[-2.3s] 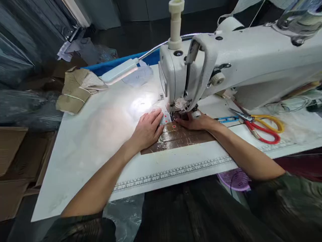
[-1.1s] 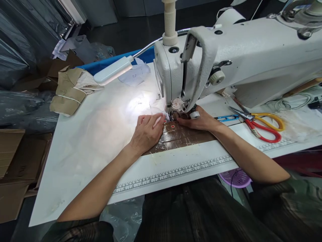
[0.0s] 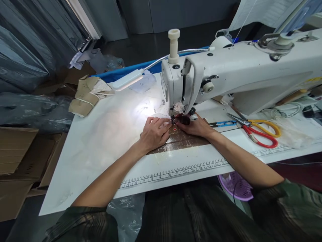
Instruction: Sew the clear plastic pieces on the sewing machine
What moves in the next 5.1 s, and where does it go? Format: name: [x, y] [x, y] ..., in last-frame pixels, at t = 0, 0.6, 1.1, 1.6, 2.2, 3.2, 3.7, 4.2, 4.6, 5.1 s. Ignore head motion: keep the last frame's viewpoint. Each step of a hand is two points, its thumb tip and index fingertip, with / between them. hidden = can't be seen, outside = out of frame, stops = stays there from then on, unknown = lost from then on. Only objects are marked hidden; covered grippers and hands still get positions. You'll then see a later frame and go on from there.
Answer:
blue thread snips: [223, 124] [223, 124] [214, 121] [213, 121] [177, 126] [187, 151] [182, 139] [180, 141] [206, 131] [206, 124]
clear sheer plastic piece: [163, 113] [162, 121] [160, 118] [159, 125] [158, 135] [161, 146] [167, 150] [167, 150] [155, 144] [161, 133]
left hand: [167, 129]/[171, 126] [160, 117]/[167, 108] [153, 114]/[156, 112] [163, 134]/[160, 139] [167, 145]/[169, 143] [164, 157]/[160, 161] [167, 161]/[170, 165] [167, 160]/[171, 164] [149, 149]/[151, 138] [160, 126]/[169, 121]
right hand: [177, 123]/[177, 118] [180, 117]/[182, 115] [206, 124]/[199, 120] [211, 125]/[212, 129] [171, 126]/[179, 135] [176, 161]/[182, 157] [173, 138]/[184, 148] [170, 141]/[182, 150] [194, 133]/[195, 131] [167, 131]/[170, 134]

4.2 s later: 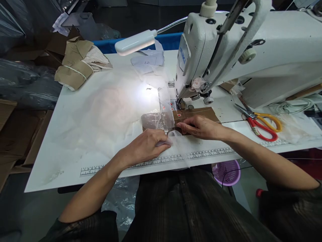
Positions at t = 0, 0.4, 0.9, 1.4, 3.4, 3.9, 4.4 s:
blue thread snips: [183, 128] [212, 119] [213, 112] stops
clear sheer plastic piece: [170, 134] [160, 127] [166, 116] [155, 111] [162, 122] [161, 121] [159, 120]
left hand: [171, 144]/[173, 149] [154, 130]/[155, 120] [165, 109]/[175, 104] [154, 98]/[159, 89] [168, 103]/[173, 101] unknown
right hand: [174, 126]/[185, 136] [201, 120]/[200, 119] [171, 116]/[174, 119] [157, 102]/[158, 106] unknown

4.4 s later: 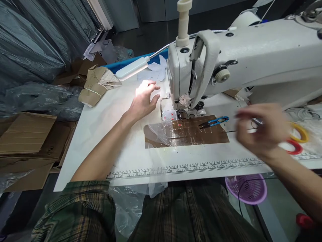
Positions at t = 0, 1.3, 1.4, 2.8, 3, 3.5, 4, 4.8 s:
blue thread snips: [215, 122] [215, 122] [215, 122] [215, 122] [215, 122] [215, 122] [215, 122] [188, 123]
clear sheer plastic piece: [160, 130] [169, 133] [169, 133] [165, 137] [166, 136] [164, 134] [165, 136] [171, 132]
left hand: [158, 96]/[161, 92] [170, 125]/[174, 117] [170, 124]/[173, 116] [128, 149]/[129, 151] [119, 126]/[127, 119] [158, 123]/[153, 126] [160, 125]/[162, 124] [170, 135]/[170, 125]
right hand: [232, 117]/[225, 112] [185, 131]/[177, 126] [186, 131]/[177, 126] [176, 158]/[173, 153] [180, 171]/[178, 166] [175, 159]/[171, 154] [196, 141]/[186, 133] [186, 127]/[186, 125]

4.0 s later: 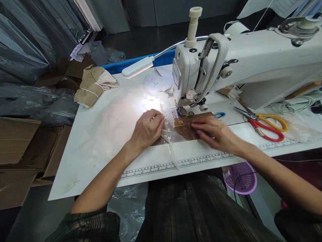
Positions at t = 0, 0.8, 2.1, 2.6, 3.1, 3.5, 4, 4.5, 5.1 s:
blue thread snips: [217, 116] [190, 118] [213, 121] [191, 125] [206, 118] [212, 117] stops
clear sheer plastic piece: [169, 132] [174, 128] [173, 130] [174, 128] [170, 129] [167, 123] [147, 105] [149, 106] [150, 107]
left hand: [164, 121]/[165, 121] [173, 131]/[172, 122] [173, 124]/[168, 125] [177, 144]/[176, 140] [172, 117]/[171, 113] [165, 111]/[162, 112] [137, 91]/[132, 90] [140, 94]/[133, 93] [144, 97]/[138, 92]
right hand: [199, 134]/[189, 128] [189, 122]/[188, 121] [203, 122]/[211, 128] [182, 126]/[193, 133] [198, 119]/[200, 118] [176, 124]/[172, 113] [145, 96]/[149, 101] [147, 97]/[150, 98] [147, 98]/[151, 100]

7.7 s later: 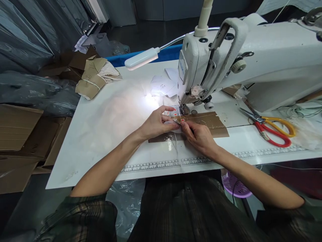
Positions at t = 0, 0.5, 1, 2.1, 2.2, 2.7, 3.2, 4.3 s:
blue thread snips: [180, 123] [184, 120] [218, 117] [222, 118] stops
clear sheer plastic piece: [172, 124] [174, 124] [170, 117] [175, 122] [175, 122] [178, 125] stops
left hand: [181, 127]/[176, 112] [181, 128]/[176, 113] [176, 112]/[173, 105] [169, 127]/[173, 122] [172, 131]/[173, 120] [180, 120]/[179, 116] [179, 115]/[180, 110] [178, 119]/[180, 117]
right hand: [181, 124]/[182, 134] [185, 119]/[184, 131] [216, 117]/[214, 113] [188, 121]/[180, 116] [187, 124]/[177, 120] [189, 124]/[181, 122] [189, 122]/[182, 117] [190, 122]/[183, 119]

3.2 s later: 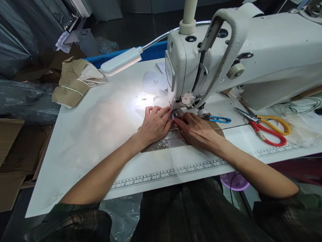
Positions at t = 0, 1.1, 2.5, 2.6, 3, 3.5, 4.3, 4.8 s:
clear sheer plastic piece: [171, 132] [171, 132] [167, 131] [168, 133] [174, 133] [172, 132] [170, 141] [169, 133]
left hand: [172, 121]/[173, 114] [171, 124]/[174, 122] [175, 146]/[174, 121] [174, 140]/[173, 121] [180, 140]/[177, 138] [173, 134]/[173, 126] [175, 140]/[171, 138] [173, 132]/[165, 127]
right hand: [183, 127]/[176, 122] [184, 127]/[177, 123] [188, 125]/[181, 124] [187, 125]/[181, 124] [181, 134]/[174, 133] [176, 132]/[176, 132] [178, 141]/[179, 138] [184, 122]/[186, 123]

